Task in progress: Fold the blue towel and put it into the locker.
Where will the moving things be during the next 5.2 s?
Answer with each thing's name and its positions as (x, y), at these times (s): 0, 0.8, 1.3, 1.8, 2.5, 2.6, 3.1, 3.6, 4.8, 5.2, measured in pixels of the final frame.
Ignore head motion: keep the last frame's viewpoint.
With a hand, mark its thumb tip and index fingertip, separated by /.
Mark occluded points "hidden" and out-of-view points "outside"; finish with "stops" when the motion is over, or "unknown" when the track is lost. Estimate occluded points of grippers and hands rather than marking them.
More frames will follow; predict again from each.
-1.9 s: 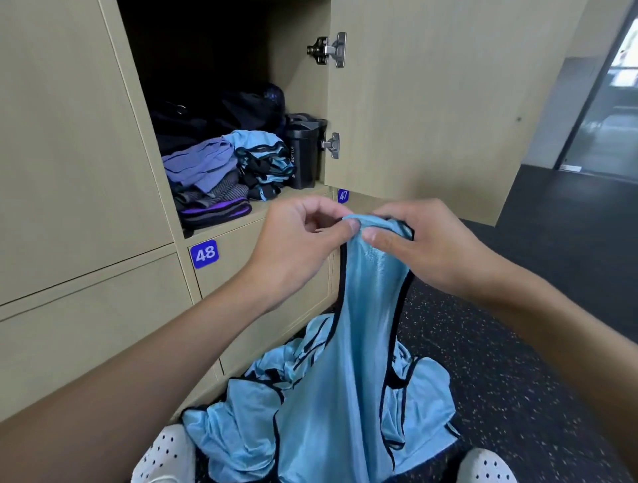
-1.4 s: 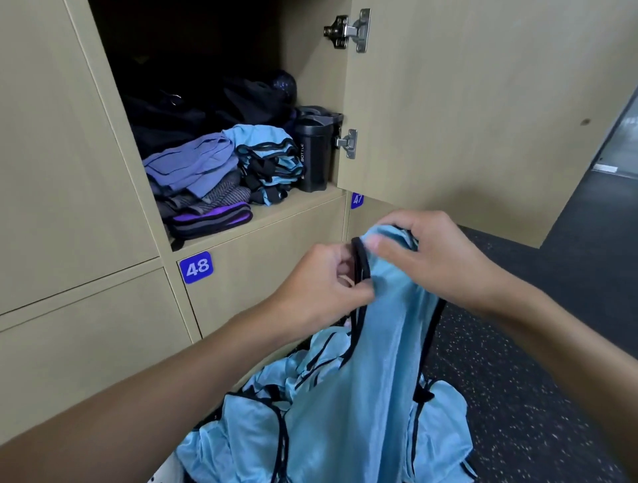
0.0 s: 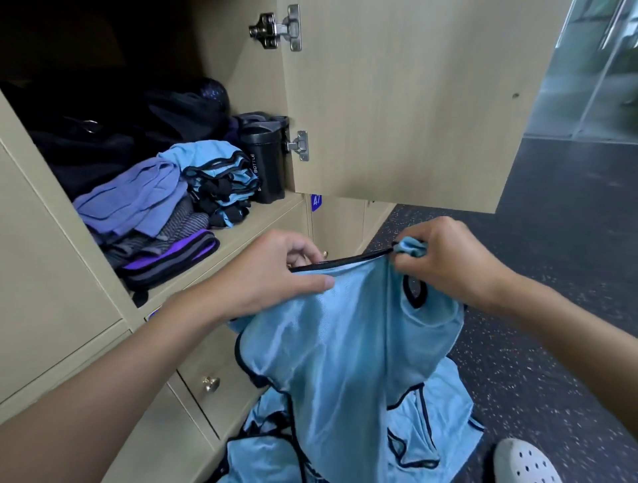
light blue bib with black trim: (347, 354) (387, 360) (417, 366) (432, 382) (447, 370) (444, 370) (437, 396) (428, 390) (464, 325) (451, 321)
left hand: (334, 283)/(322, 272) (331, 269)/(335, 246) (351, 247)/(358, 252) (343, 254)/(363, 245) (375, 247)/(380, 271) (372, 247)/(386, 252) (427, 261)/(414, 267) (368, 258)/(383, 250) (391, 202)/(440, 178) (365, 191)/(430, 163)
right hand: (400, 259)/(414, 270) (379, 271)/(393, 277) (386, 280)/(360, 230) (415, 244)/(448, 268) (426, 223)/(494, 252) (420, 233)/(474, 263) (427, 262)/(410, 257) (421, 263)/(400, 244) (451, 178)/(464, 183) (449, 193)/(467, 196)

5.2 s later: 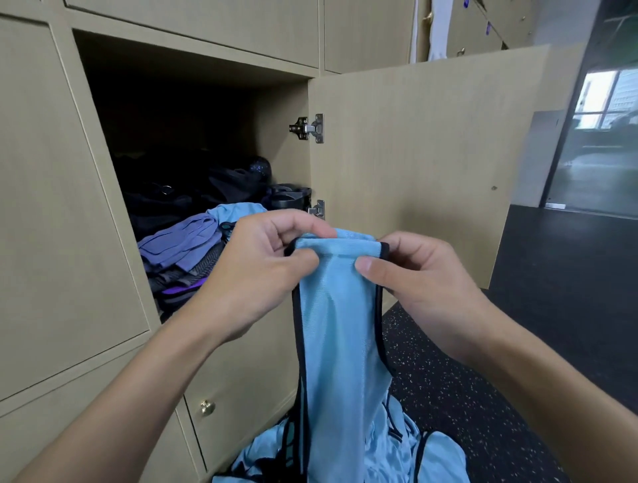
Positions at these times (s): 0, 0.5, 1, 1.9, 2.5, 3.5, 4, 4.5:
light blue bib with black trim: (341, 359) (363, 353) (362, 358) (369, 385) (357, 369) (354, 400) (366, 391) (333, 385)
left hand: (302, 259)/(336, 246) (323, 255)/(299, 215) (340, 297)/(292, 236) (344, 328)/(311, 250) (319, 304)/(282, 249) (315, 301)/(272, 246) (349, 322)/(290, 269) (312, 292)/(266, 266)
right hand: (351, 267)/(361, 270) (369, 239)/(380, 241) (366, 254)/(399, 183) (366, 282)/(392, 210) (367, 297)/(405, 224) (349, 325)/(379, 243) (351, 289)/(396, 231) (355, 303)/(387, 238)

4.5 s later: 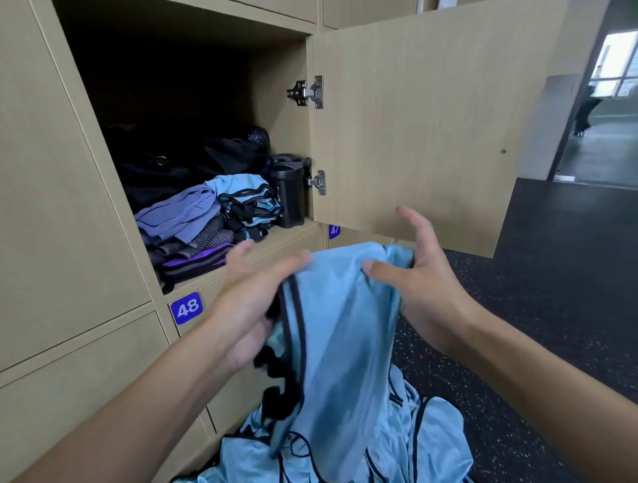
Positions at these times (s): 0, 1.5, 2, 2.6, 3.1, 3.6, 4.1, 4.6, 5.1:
light blue bib with black trim: (334, 349) (341, 356) (359, 385) (335, 335) (355, 360) (334, 329) (342, 309) (341, 292) (349, 315)
left hand: (312, 258)/(264, 234) (301, 277)/(283, 299) (335, 278)/(341, 298) (305, 244)/(305, 226) (346, 307)/(321, 232) (335, 262)/(331, 255) (341, 289)/(294, 213) (356, 325)/(318, 204) (349, 341)/(339, 282)
right hand: (356, 268)/(389, 201) (397, 274)/(416, 290) (350, 291)/(361, 304) (325, 340)/(338, 254) (355, 271)/(360, 237) (337, 314)/(361, 268) (350, 274)/(390, 202) (346, 308)/(351, 238) (357, 327)/(352, 253)

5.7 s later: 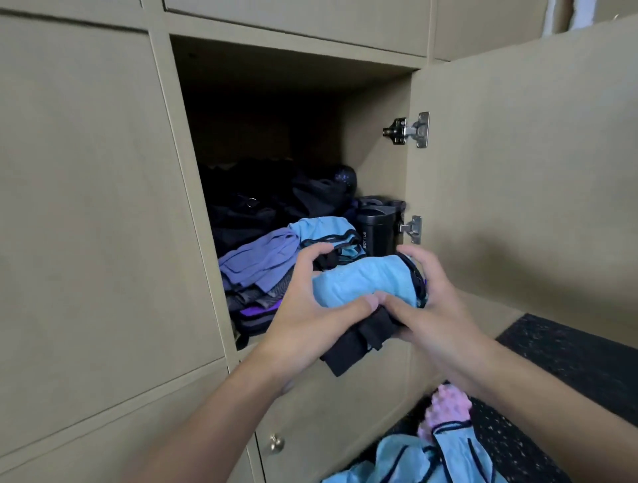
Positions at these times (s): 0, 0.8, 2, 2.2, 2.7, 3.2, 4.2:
light blue bib with black trim: (367, 294) (318, 213) (301, 223) (303, 219) (314, 206) (315, 219) (315, 219)
left hand: (378, 294)/(341, 243) (324, 231)/(309, 203) (309, 233)/(292, 213) (308, 231)/(292, 211) (309, 214)/(291, 188) (367, 375)/(370, 366) outside
right hand: (374, 291)/(392, 243) (327, 213)/(331, 197) (306, 223)/(312, 210) (311, 222)/(316, 204) (327, 218)/(335, 197) (406, 381)/(410, 367) outside

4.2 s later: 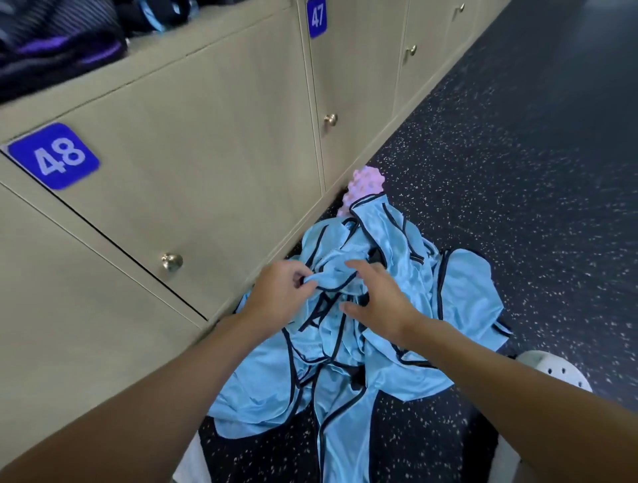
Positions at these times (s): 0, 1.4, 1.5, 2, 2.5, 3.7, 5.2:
light blue bib with black trim: (334, 294) hidden hidden hidden hidden (278, 159) hidden
left hand: (314, 280)/(314, 285) outside outside outside outside (257, 36)/(220, 36) (335, 82)/(334, 29)
right hand: (340, 301)/(343, 262) outside outside outside/(295, 30) (259, 65)/(285, 96) outside outside

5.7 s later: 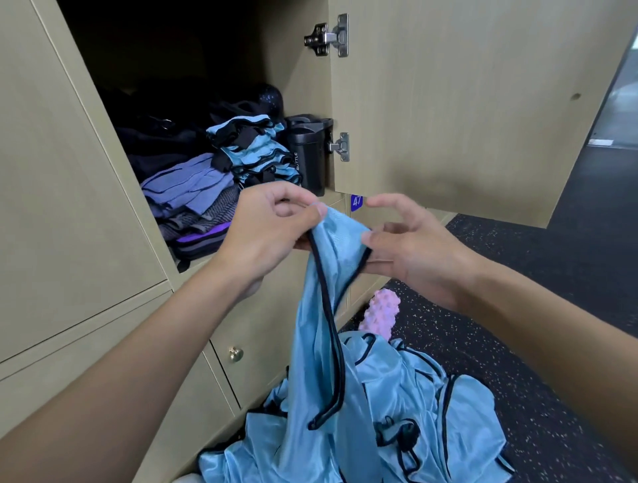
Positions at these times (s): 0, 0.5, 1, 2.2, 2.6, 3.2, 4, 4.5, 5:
light blue bib with black trim: (324, 354) (318, 321) (365, 312) (366, 347) (379, 351) (376, 321) (355, 349) (382, 357) (377, 329)
left hand: (322, 209)/(321, 211) (312, 191)/(312, 155) (341, 174)/(362, 178) (362, 213)/(358, 212) (401, 260)/(389, 262) (334, 300)/(347, 291) (336, 286)/(347, 290) (348, 275)/(341, 278) (326, 246)/(319, 242)
right hand: (360, 240)/(359, 208) (357, 218)/(347, 200) (384, 146)/(394, 165) (371, 189)/(392, 212) (386, 170)/(387, 192) (519, 127)/(502, 148) (394, 251)/(422, 261) (362, 296)/(353, 251) (371, 279)/(402, 285)

